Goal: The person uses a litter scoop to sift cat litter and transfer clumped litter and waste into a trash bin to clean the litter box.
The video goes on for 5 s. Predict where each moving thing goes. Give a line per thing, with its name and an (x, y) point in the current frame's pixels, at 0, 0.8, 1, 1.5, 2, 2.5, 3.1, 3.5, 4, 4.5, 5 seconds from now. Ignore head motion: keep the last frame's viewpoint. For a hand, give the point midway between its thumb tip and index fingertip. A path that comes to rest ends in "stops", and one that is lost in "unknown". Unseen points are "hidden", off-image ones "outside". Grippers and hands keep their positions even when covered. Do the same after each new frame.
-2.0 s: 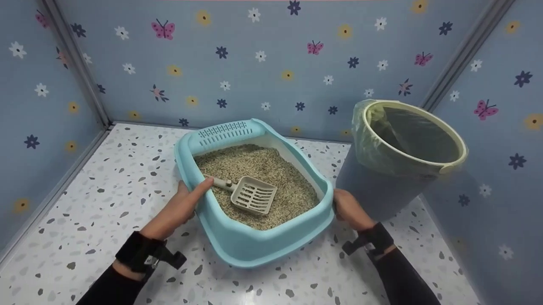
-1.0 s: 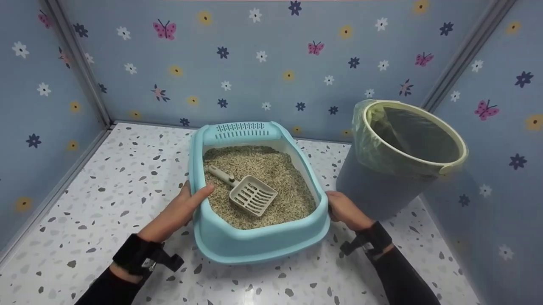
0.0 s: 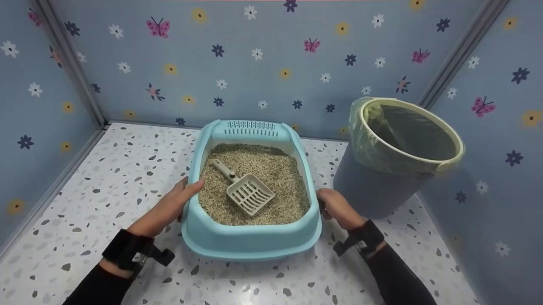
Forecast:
beige slotted litter scoop: (247, 191) (247, 191) (247, 191) (247, 191) (247, 191) (246, 195) (255, 200) (256, 201) (255, 196) (269, 157) (275, 159)
right hand: (310, 195) (305, 191) (305, 193) (298, 159) (240, 169) (231, 180) (244, 181) (256, 181) (266, 172) (273, 137) (271, 138)

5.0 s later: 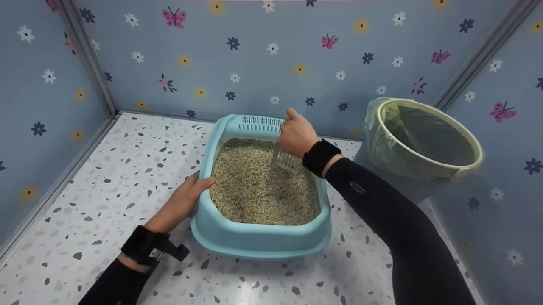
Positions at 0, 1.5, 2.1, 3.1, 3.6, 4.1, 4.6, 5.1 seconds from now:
beige slotted litter scoop: (288, 157) (300, 180) (301, 199) (252, 216) (237, 206) (241, 189) (260, 175) (274, 153)
right hand: (285, 135) (299, 161) (302, 187) (259, 208) (253, 197) (261, 182) (279, 169) (292, 152)

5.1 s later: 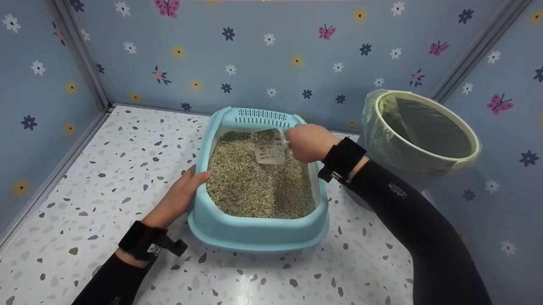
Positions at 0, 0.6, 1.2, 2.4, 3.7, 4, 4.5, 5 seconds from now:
beige slotted litter scoop: (271, 147) (251, 133) (241, 134) (244, 140) (262, 153) (259, 139) (266, 138) (275, 149)
right hand: (290, 145) (270, 135) (253, 144) (265, 146) (284, 157) (277, 145) (278, 146) (288, 152)

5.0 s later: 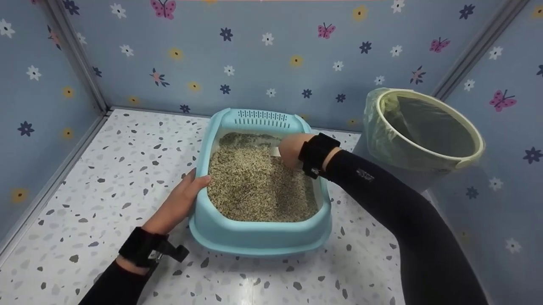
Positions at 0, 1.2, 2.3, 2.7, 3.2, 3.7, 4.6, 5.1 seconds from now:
beige slotted litter scoop: (276, 151) (280, 157) (311, 170) (308, 171) (304, 173) (297, 168) (286, 167) (287, 169)
right hand: (289, 154) (287, 154) (294, 142) (294, 147) (292, 151) (300, 143) (292, 152) (290, 149)

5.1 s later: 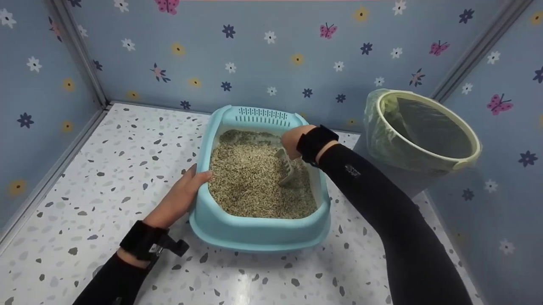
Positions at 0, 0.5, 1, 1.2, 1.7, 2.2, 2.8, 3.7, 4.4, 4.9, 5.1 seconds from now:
beige slotted litter scoop: (287, 167) (286, 167) (274, 167) (268, 169) (256, 173) (256, 173) (260, 173) (255, 182) (265, 185) (244, 193) (242, 192)
right hand: (290, 147) (292, 148) (281, 155) (275, 161) (262, 169) (263, 169) (264, 167) (263, 178) (272, 172) (263, 187) (259, 189)

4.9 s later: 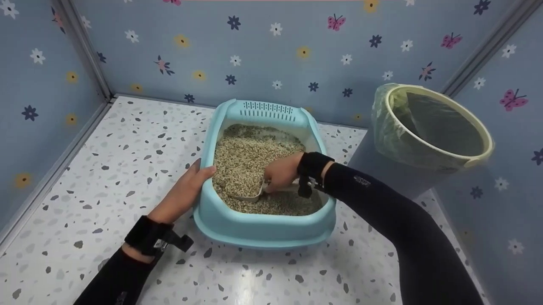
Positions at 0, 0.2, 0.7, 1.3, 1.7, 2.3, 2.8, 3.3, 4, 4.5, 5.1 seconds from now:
beige slotted litter scoop: (249, 188) (246, 187) (243, 180) (242, 192) (236, 189) (234, 171) (239, 163) (255, 138) (279, 140) (293, 153) (294, 158)
right hand: (268, 183) (264, 185) (261, 173) (263, 183) (255, 185) (252, 170) (259, 162) (276, 144) (298, 144) (312, 157) (314, 161)

